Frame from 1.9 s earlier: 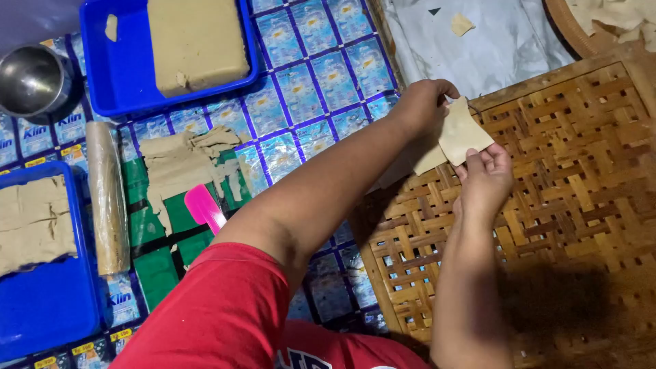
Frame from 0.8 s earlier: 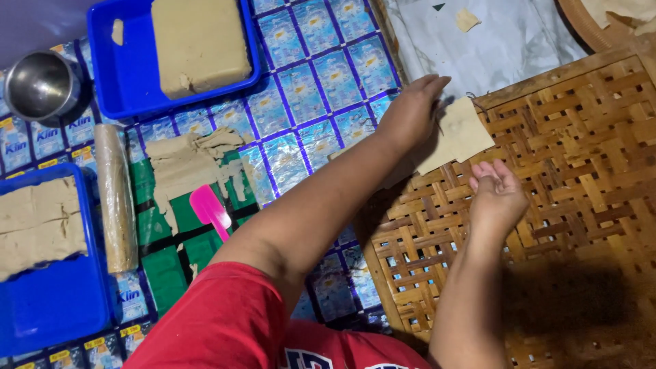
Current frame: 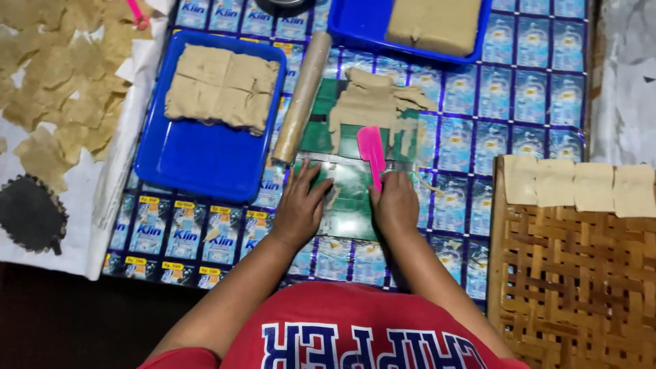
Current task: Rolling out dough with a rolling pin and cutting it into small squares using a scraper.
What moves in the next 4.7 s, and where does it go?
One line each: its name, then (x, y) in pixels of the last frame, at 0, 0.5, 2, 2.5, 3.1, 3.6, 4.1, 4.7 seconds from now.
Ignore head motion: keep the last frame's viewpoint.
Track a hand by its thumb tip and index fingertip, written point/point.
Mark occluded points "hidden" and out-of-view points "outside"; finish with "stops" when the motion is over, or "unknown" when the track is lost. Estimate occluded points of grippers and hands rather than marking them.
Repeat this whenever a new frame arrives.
pink plastic spatula: (376, 166) (339, 176) (414, 133) (458, 173) (466, 177) stops
plastic-wrapped rolling pin: (302, 97) (302, 97) (302, 97) (296, 99) (323, 102) (357, 112) (368, 97) (363, 102)
left hand: (321, 193)/(334, 180) (297, 202)/(293, 176) (299, 203)/(296, 176) (308, 172)/(295, 133) (302, 130)/(298, 114) (324, 132)/(331, 97) (336, 64)/(327, 72) (330, 73)/(324, 79)
right hand: (369, 191)/(384, 181) (360, 194)/(343, 172) (416, 152)/(414, 137) (455, 188)/(464, 172) (407, 116)/(409, 97) (379, 95)/(405, 86) (401, 67)/(411, 78) (397, 79)/(406, 89)

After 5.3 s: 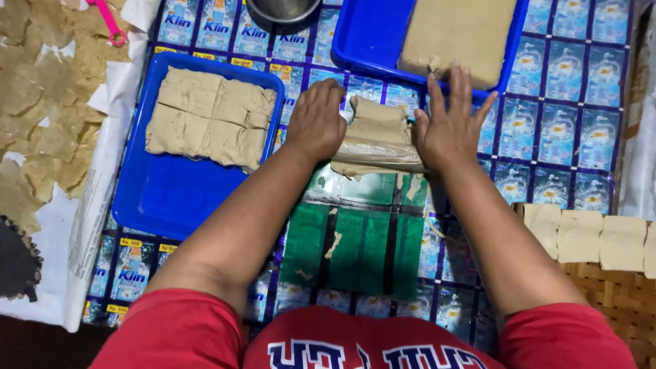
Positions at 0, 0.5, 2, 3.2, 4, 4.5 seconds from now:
plastic-wrapped rolling pin: (378, 155) (373, 179) (388, 172) (377, 243) (370, 222) (370, 160)
left hand: (337, 112)/(340, 89) (338, 153)/(338, 124) (362, 143)/(355, 128) (344, 222)/(334, 193) (343, 215)/(338, 185) (347, 109)/(337, 76)
right hand: (420, 103)/(434, 74) (408, 160)/(419, 129) (417, 196)/(422, 168) (407, 222)/(430, 193) (396, 212)/(427, 185) (398, 117)/(429, 82)

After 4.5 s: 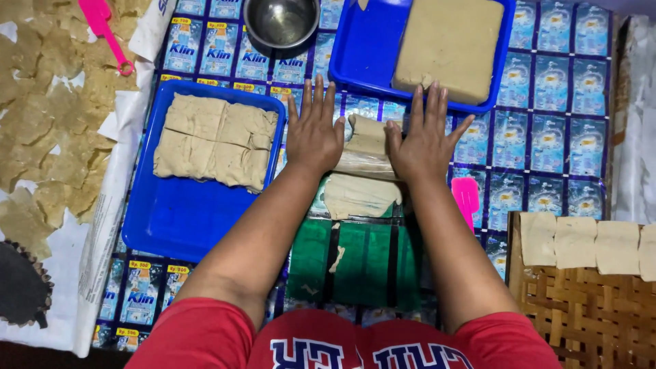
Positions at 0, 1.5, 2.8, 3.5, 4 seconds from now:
pink plastic spatula: (468, 213) (468, 213) (466, 201) (446, 173) (421, 192)
plastic-wrapped rolling pin: (365, 164) (357, 192) (378, 187) (367, 251) (365, 250)
left hand: (341, 116)/(331, 84) (327, 197)/(325, 170) (342, 191)/(338, 165) (346, 253)/(337, 222) (347, 253)/(336, 222)
right hand: (390, 121)/(419, 88) (373, 208)/(399, 177) (462, 205)/(478, 196) (446, 180)/(449, 178) (414, 199)/(417, 193)

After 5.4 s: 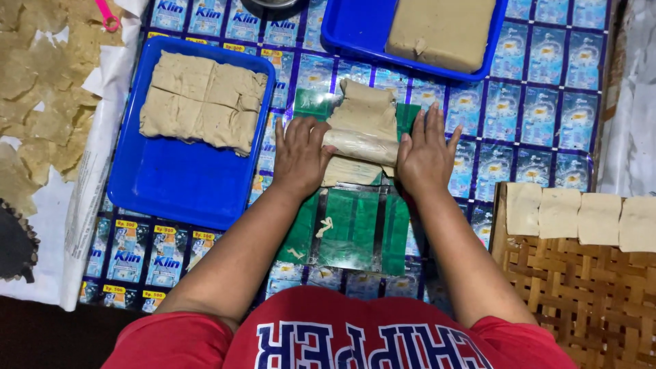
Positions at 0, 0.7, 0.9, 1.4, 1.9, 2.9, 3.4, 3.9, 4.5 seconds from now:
pink plastic spatula: hidden (463, 239) (463, 239) (463, 239) (463, 239) (463, 239) (463, 239) (437, 230) (438, 235)
plastic-wrapped rolling pin: (360, 147) (361, 166) (357, 175) (361, 163) (371, 143) (366, 185) (373, 144) (366, 166) (310, 129)
left hand: (336, 147)/(327, 126) (323, 136)/(318, 112) (320, 162)/(315, 134) (328, 140)/(319, 114) (337, 99)/(327, 70) (330, 199)/(326, 167) (345, 109)/(333, 86) (340, 187)/(328, 141) (310, 187)/(318, 178)
right hand: (405, 134)/(421, 110) (409, 145)/(417, 118) (402, 170)/(410, 142) (400, 155)/(418, 136) (416, 108)/(433, 78) (394, 201)/(416, 172) (408, 107)/(423, 79) (428, 221)/(440, 197) (437, 221)/(446, 220)

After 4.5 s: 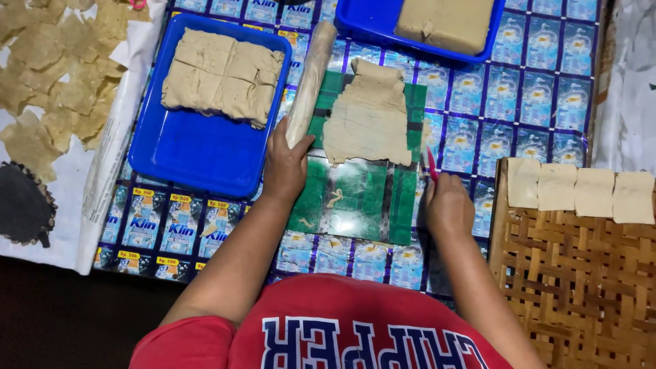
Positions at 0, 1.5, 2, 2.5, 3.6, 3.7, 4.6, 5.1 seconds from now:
pink plastic spatula: (433, 170) (378, 138) (378, 116) (329, 188) (292, 192) (292, 181) (292, 169) (294, 145)
left hand: (307, 147)/(315, 138) (299, 144)/(308, 132) (298, 145)/(307, 134) (294, 152)/(301, 142) (292, 160)/(305, 151) (292, 158)/(311, 152) (297, 159)/(315, 158) (296, 156)/(311, 154)
right hand: (431, 185)/(439, 184) (389, 159)/(397, 163) (394, 132)/(400, 134) (349, 197)/(359, 196) (322, 202)/(332, 203) (328, 190)/(338, 188) (326, 179)/(333, 184) (330, 159)/(337, 165)

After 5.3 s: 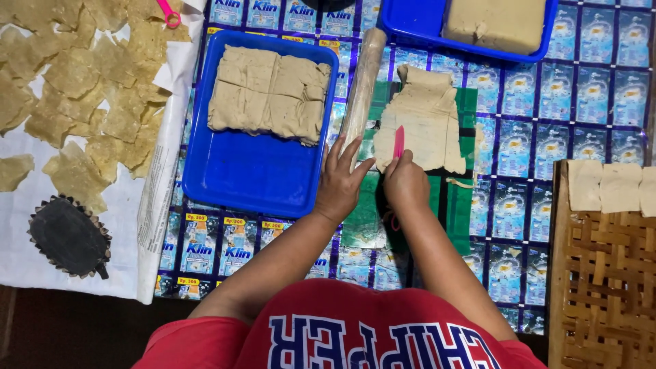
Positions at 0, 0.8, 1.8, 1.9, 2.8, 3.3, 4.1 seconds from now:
pink plastic spatula: (398, 155) (519, 159) (493, 138) (488, 138) (517, 164) (493, 171) (485, 170)
right hand: (395, 160)/(401, 164) (505, 152)/(511, 152) (475, 141)/(477, 141) (468, 140)/(472, 140) (502, 160)/(509, 157) (478, 172)/(481, 165) (472, 172)/(472, 172)

